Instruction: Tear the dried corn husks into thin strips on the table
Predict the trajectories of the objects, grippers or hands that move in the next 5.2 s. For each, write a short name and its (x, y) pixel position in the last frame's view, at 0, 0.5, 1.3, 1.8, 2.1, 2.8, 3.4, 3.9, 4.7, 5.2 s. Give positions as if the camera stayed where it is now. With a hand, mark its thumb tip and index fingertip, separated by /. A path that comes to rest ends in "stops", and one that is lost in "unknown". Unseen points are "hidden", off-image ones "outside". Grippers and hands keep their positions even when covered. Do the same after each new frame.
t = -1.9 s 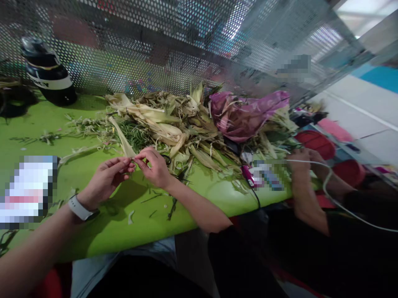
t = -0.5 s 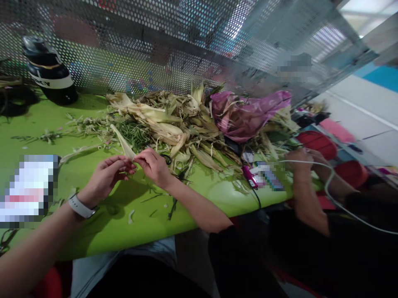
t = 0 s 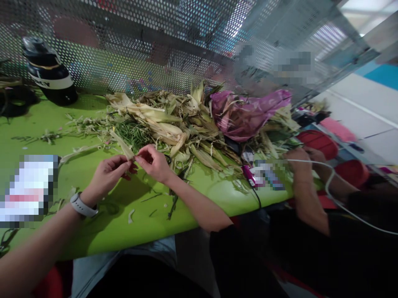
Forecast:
left hand: (135, 164)/(135, 165) (133, 163)/(133, 162) (129, 161)/(128, 163) (135, 163)/(135, 165) (135, 161)/(133, 162) (129, 161)/(128, 162) (135, 163)/(134, 164) (128, 160)/(128, 163) (132, 160)/(130, 161) (134, 162)/(133, 162)
right hand: (135, 159)/(139, 155) (135, 160)/(140, 159) (134, 163)/(132, 162) (135, 160)/(138, 152) (134, 159)/(138, 158) (133, 163)/(131, 161) (135, 160)/(134, 153) (133, 163)/(131, 161) (132, 161)/(133, 157) (134, 158)/(136, 154)

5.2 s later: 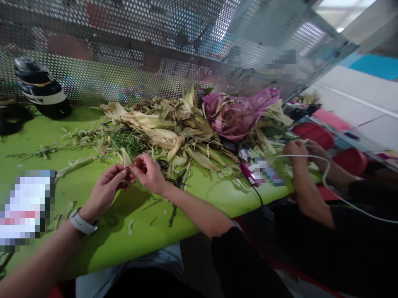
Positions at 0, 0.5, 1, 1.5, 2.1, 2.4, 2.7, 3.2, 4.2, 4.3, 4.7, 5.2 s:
right hand: (130, 168)/(133, 163) (130, 171)/(128, 166) (129, 171)/(131, 166) (130, 168)/(131, 165) (132, 169)/(131, 168) (131, 173)/(129, 168) (130, 174)/(128, 171) (130, 171)/(132, 165) (129, 171)/(132, 168) (130, 170)/(132, 163) (129, 174)/(127, 171) (129, 172)/(131, 171)

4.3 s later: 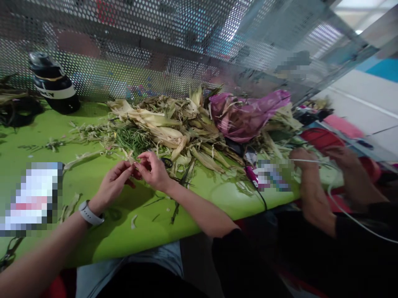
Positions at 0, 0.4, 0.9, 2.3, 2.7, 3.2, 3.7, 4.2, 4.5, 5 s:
left hand: (136, 169)/(136, 171) (132, 166)/(131, 169) (133, 167)/(134, 170) (134, 166)/(134, 165) (137, 169)/(136, 169) (133, 165)/(133, 169) (137, 169)/(136, 167) (135, 171)/(135, 173) (134, 169)/(134, 169) (130, 164)/(120, 172)
right hand: (135, 165)/(137, 158) (135, 169)/(132, 166) (134, 167)/(136, 166) (136, 165)/(137, 165) (137, 164)/(137, 157) (134, 164)/(136, 163) (135, 163)/(139, 162) (134, 162)/(138, 169) (134, 164)/(137, 170) (147, 146)/(150, 152)

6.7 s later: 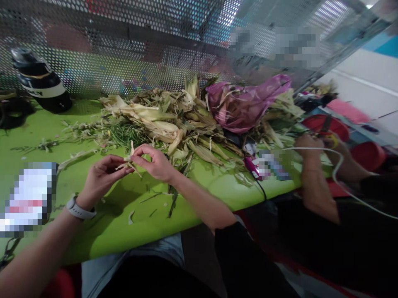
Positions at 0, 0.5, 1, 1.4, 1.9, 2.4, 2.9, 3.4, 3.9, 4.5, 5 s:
pale corn husk piece: (129, 161) (129, 162) (128, 163) (129, 162) (130, 163) (127, 163) (127, 168) (126, 171) (130, 152) (125, 156) (123, 156)
left hand: (131, 171)/(125, 164) (128, 171)/(129, 162) (131, 173)/(129, 164) (132, 170)/(129, 163) (133, 171)/(131, 164) (128, 164)/(125, 165) (134, 171)/(132, 172) (133, 181)/(131, 183) (129, 172)/(129, 169) (128, 164)/(133, 163) (127, 161)/(126, 171)
right hand: (130, 158)/(134, 162) (131, 163)/(136, 166) (127, 165)/(134, 166) (126, 164)/(132, 166) (129, 166)/(132, 166) (133, 162)/(133, 160) (133, 171)/(132, 168) (136, 178)/(132, 181) (132, 155)/(133, 157) (125, 168)/(125, 154) (136, 158)/(134, 151)

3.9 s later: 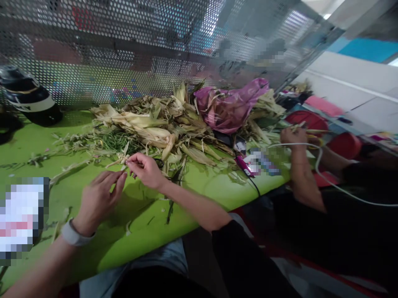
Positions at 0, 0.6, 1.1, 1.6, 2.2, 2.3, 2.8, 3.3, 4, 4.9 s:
pale corn husk piece: (124, 161) (120, 165) (118, 166) (115, 165) (117, 165) (117, 165) (119, 165) (125, 174) (128, 179) (76, 150)
left hand: (124, 182)/(125, 178) (123, 173)/(128, 172) (121, 171)/(121, 181) (123, 174)/(122, 186) (121, 173)/(127, 178) (121, 172)/(127, 177) (120, 172)/(124, 179) (123, 180)/(123, 190) (125, 186)/(123, 196) (80, 156)/(82, 156)
right hand: (126, 164)/(127, 166) (120, 177)/(120, 164) (131, 167)/(128, 160) (127, 171)/(116, 165) (129, 171)/(120, 165) (130, 171)/(120, 164) (129, 174)/(119, 164) (126, 183)/(118, 171) (128, 190)/(124, 179) (118, 149)/(119, 150)

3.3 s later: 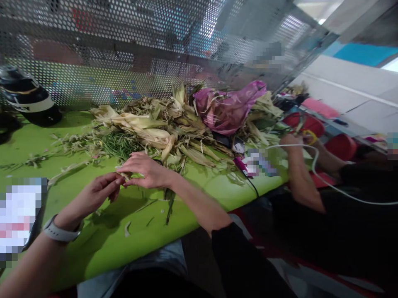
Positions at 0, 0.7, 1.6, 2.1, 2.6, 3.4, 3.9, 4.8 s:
pale corn husk piece: (124, 175) (127, 180) (75, 151) (72, 149) (54, 145) (67, 143) (71, 147) (76, 150)
left hand: (122, 181)/(122, 191) (124, 187)/(121, 197) (79, 157)/(81, 158) (76, 159)/(77, 158) (59, 155)/(60, 154) (67, 154)/(68, 153) (74, 156)/(76, 153) (80, 159)/(82, 156)
right hand: (125, 184)/(117, 172) (127, 192)/(122, 180) (117, 150)/(118, 151) (108, 141)/(111, 144) (154, 140)/(155, 138) (141, 134)/(140, 138) (119, 143)/(126, 146) (125, 123)/(131, 125)

